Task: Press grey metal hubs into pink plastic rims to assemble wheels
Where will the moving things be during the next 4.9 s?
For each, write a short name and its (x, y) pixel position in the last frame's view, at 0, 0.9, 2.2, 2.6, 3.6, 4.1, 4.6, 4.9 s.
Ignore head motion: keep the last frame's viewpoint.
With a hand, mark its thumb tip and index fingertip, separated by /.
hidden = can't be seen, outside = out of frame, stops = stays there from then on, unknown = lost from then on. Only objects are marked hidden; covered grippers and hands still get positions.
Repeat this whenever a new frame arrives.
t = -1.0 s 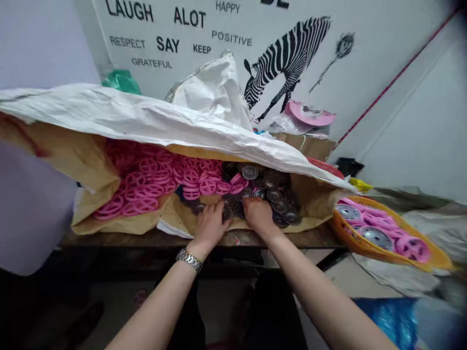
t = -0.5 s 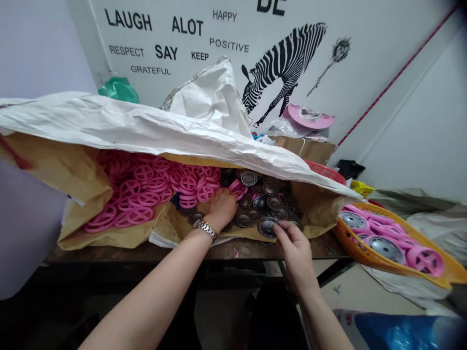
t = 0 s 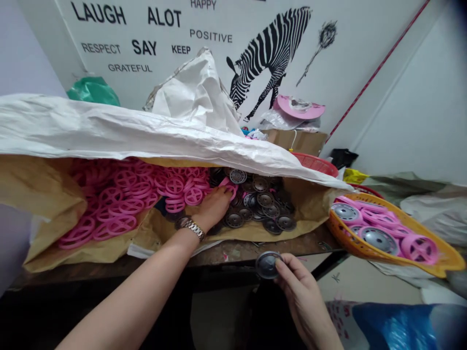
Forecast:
grey metal hub: (268, 264) (254, 281) (242, 315) (246, 305) hidden hidden hidden hidden
pink plastic rim: (228, 188) (240, 279) (242, 304) (247, 300) hidden hidden hidden hidden
pink plastic rim: hidden hidden hidden hidden hidden hidden (225, 206) (231, 235)
left hand: (227, 200)/(233, 196) (234, 286)/(239, 264) (240, 301)/(243, 311) (248, 314)/(248, 288) (221, 256)/(226, 248) (208, 198)/(212, 197) (219, 216)/(232, 209) (225, 244)/(232, 231)
right hand: (275, 260)/(272, 265) (265, 276)/(263, 278) (244, 303)/(243, 305) (251, 308)/(247, 307) unknown

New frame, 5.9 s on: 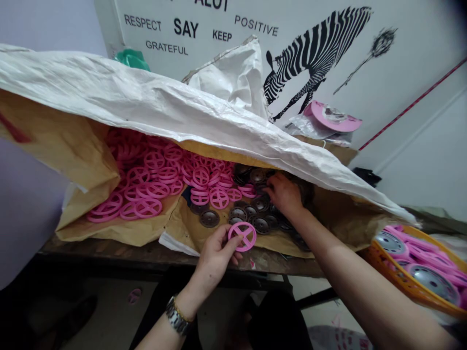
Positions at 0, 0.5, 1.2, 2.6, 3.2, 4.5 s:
grey metal hub: (269, 197) (271, 224) (270, 264) (275, 306) (276, 300) hidden
pink plastic rim: (242, 236) (249, 244) (266, 259) (277, 294) (276, 294) hidden
left hand: (245, 235)/(242, 237) (252, 239)/(248, 241) (269, 265)/(266, 255) (271, 296)/(273, 291) (275, 302)/(275, 286) (222, 214)/(222, 207)
right hand: (266, 188)/(266, 186) (287, 228)/(283, 227) (275, 267)/(277, 256) (282, 294)/(274, 287) (279, 287)/(275, 291) (435, 261)/(420, 250)

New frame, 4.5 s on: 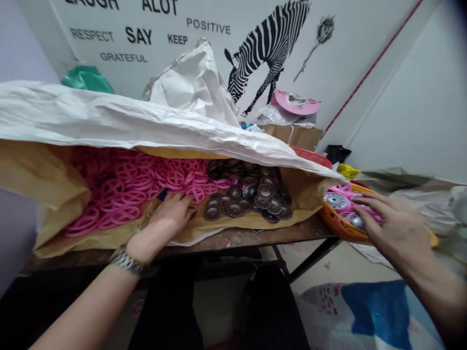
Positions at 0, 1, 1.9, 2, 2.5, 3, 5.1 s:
grey metal hub: (184, 215) (184, 215) (193, 209) (197, 218) (202, 262) (216, 275) hidden
pink plastic rim: hidden (178, 187) (161, 247) (166, 247) (202, 254) (217, 263) hidden
left hand: (192, 207)/(193, 202) (182, 186)/(178, 186) (164, 245)/(161, 238) (169, 245)/(168, 239) (201, 261)/(207, 247) (211, 264)/(218, 270) (203, 236)/(204, 229)
right hand: (355, 208)/(349, 202) (210, 234)/(205, 232) (191, 208)/(191, 210) (196, 214)/(196, 219) (205, 255)/(202, 250) (218, 267)/(218, 271) (385, 186)/(381, 188)

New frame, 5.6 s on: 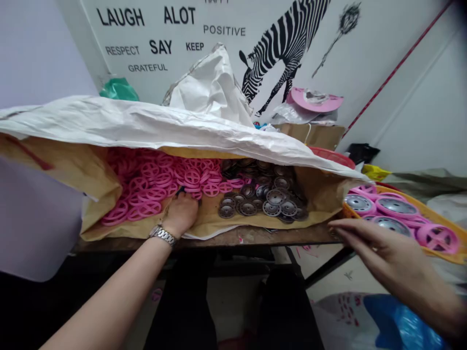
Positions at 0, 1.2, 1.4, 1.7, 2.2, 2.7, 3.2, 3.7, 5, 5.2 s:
grey metal hub: hidden (225, 227) (227, 226) (230, 232) (252, 239) (254, 277) (266, 261) (265, 259) (268, 301) (270, 301)
pink plastic rim: hidden hidden hidden hidden hidden hidden (222, 210) (238, 258) (278, 321) (282, 321)
left hand: (192, 204)/(194, 205) (215, 241)/(223, 240) (215, 232)/(216, 221) (224, 229)/(223, 223) (223, 197)/(218, 193) (220, 195)/(212, 183) (223, 205)/(222, 203) (237, 260)/(241, 260) (282, 331)/(280, 318) (284, 331)/(283, 320)
right hand: (340, 233)/(330, 227) (225, 223)/(228, 223) (227, 224)/(230, 219) (234, 236)/(227, 224) (256, 240)/(253, 245) (258, 275)/(257, 284) (271, 262)/(269, 266) (269, 264)/(268, 266) (289, 324)/(281, 312) (291, 324)/(285, 316)

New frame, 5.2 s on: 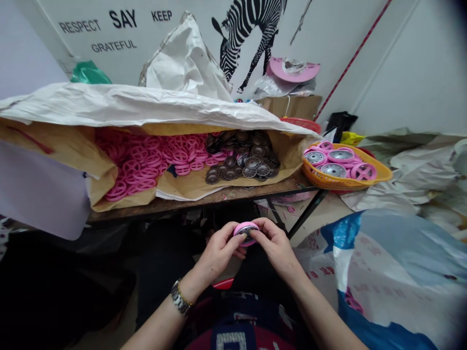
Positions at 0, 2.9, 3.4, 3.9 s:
grey metal hub: (341, 154) (373, 162) outside hidden
pink plastic rim: (341, 156) (373, 164) outside hidden
orange plastic basket: (343, 167) (367, 172) outside (365, 252)
left hand: (246, 234)/(249, 233) (247, 252)/(250, 250) (255, 252)/(257, 251) (245, 255)/(246, 253)
right hand: (250, 229)/(248, 229) (415, 193)/(414, 184) outside (359, 252)/(365, 250)

